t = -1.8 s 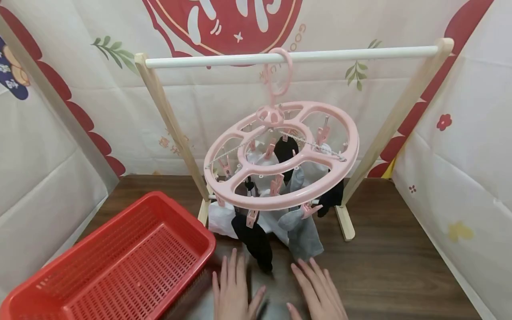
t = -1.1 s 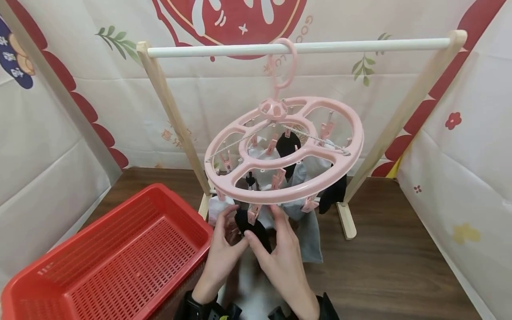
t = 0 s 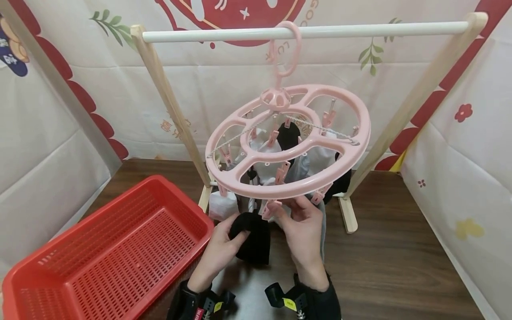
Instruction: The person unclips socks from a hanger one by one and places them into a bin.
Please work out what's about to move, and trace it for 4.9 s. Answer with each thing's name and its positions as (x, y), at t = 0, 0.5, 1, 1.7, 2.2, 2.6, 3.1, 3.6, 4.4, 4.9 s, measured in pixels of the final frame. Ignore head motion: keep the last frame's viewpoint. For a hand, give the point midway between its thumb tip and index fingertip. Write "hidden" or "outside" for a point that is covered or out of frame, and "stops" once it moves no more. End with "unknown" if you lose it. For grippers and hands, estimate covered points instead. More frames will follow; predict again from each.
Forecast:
black sock: (252, 237) (239, 227) (216, 212) (146, 210) (149, 253) stops
gray sock: (322, 227) (322, 227) (322, 227) (322, 227) (322, 227) (322, 227) (322, 227) (310, 234) (297, 240) (290, 241)
left hand: (259, 226) (246, 217) (216, 195) (141, 195) (160, 196) (208, 206) (273, 226) (312, 228) (301, 222) (296, 227)
right hand: (280, 199) (280, 198) (274, 200) (266, 204) (264, 211) (312, 225) (330, 193) unknown

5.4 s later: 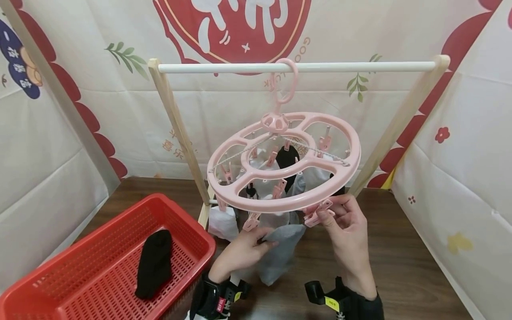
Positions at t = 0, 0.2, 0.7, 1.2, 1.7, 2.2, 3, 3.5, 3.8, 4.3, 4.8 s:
gray sock: (279, 250) (274, 260) (268, 266) (248, 257) (213, 242) (173, 228) (154, 232) (165, 248) stops
left hand: (284, 244) (277, 249) (265, 251) (248, 249) (215, 229) (177, 211) (157, 212) (155, 208) (172, 211) (205, 222) (246, 234)
right hand: (331, 206) (335, 204) (335, 204) (332, 206) (331, 205) (328, 205) (328, 203) (329, 204) (328, 205) (324, 208) (324, 216)

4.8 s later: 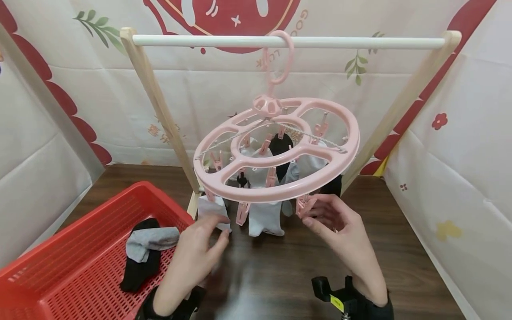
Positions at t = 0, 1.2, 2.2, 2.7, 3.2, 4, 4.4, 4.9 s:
black sock: (331, 187) (331, 187) (331, 187) (290, 229) (288, 239) (289, 255) (275, 250) (250, 253)
left hand: (236, 227) (284, 252) (290, 234) (300, 222) (296, 234) (299, 253) (285, 249) (260, 245)
right hand: (319, 208) (355, 157) (326, 183) (312, 192) (305, 202) (314, 203) (316, 203) (318, 205)

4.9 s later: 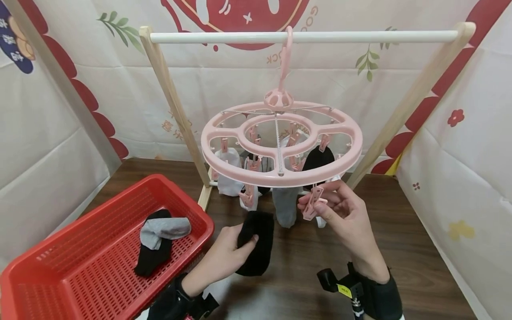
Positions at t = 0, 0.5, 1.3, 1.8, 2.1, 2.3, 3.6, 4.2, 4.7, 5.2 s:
black sock: (256, 243) (224, 218) (175, 211) (171, 231) stops
white sock with black logo: (249, 200) (249, 200) (249, 200) (249, 200) (249, 200) (249, 200) (249, 200) (249, 200) (256, 220) (258, 223)
left hand: (267, 236) (234, 213) (182, 199) (157, 201) (167, 203) (176, 206) (228, 239) (241, 255) (245, 246) (254, 219)
right hand: (324, 198) (326, 194) (329, 194) (330, 194) (327, 195) (325, 200) (280, 206) (265, 167) (266, 175) (267, 181)

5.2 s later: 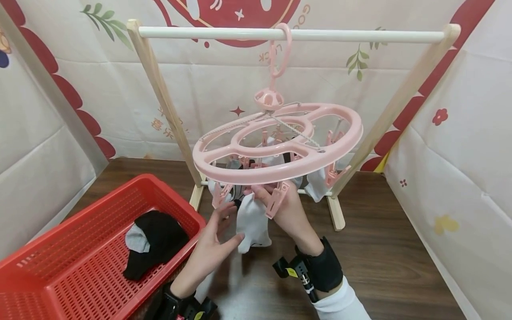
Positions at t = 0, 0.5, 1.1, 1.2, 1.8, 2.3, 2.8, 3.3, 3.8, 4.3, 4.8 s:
white sock with black logo: (253, 223) (258, 223) (263, 238) (261, 238) (255, 244) (248, 245) (232, 240) (213, 233) (186, 222) (170, 219) (160, 219)
left hand: (248, 218) (261, 222) (264, 235) (264, 236) (258, 242) (250, 242) (233, 235) (215, 227) (187, 209) (169, 201) (158, 198)
right hand: (260, 180) (267, 182) (282, 174) (281, 175) (280, 182) (262, 217) (267, 225) (266, 230) (266, 235) (269, 241) (268, 244)

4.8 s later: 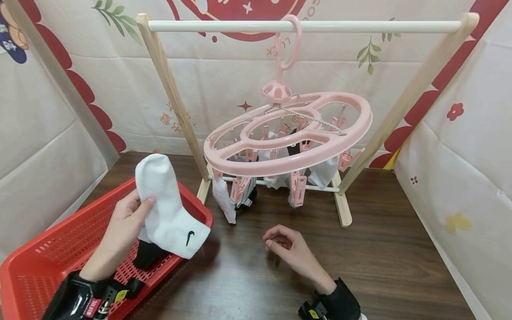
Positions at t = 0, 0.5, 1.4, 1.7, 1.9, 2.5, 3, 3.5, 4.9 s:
pink round clip hanger: (288, 132) (288, 132) (288, 132) (288, 132) (288, 132) (288, 132) (287, 133) (285, 133) (276, 131)
white sock with black logo: (166, 210) (163, 213) (163, 224) stops
left hand: (166, 191) (158, 190) (187, 209) (200, 218) (209, 226) (236, 256) (244, 264) (246, 265) (265, 244)
right hand: (274, 239) (279, 242) (304, 224) (316, 214) (322, 205) (323, 158) (313, 142) (316, 142) (303, 158)

